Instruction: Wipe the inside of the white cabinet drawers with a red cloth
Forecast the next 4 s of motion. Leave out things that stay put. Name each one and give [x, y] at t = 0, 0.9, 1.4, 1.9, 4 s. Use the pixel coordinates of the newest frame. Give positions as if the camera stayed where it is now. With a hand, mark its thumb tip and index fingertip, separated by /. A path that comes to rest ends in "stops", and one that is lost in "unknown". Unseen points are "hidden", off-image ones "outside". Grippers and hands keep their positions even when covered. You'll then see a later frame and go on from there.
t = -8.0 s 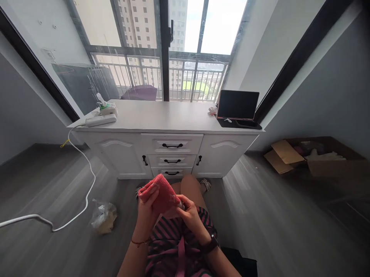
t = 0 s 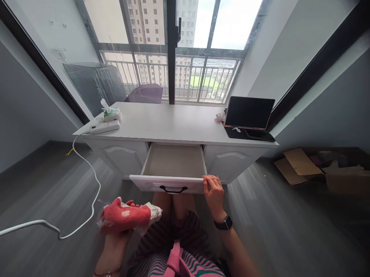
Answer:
red cloth: hidden [160, 183] [199, 187] hidden [123, 200]
right hand: [205, 180]/[202, 178] [206, 178]/[201, 177] [213, 176]/[203, 175] [211, 176]/[202, 175] [174, 194]/[170, 189]

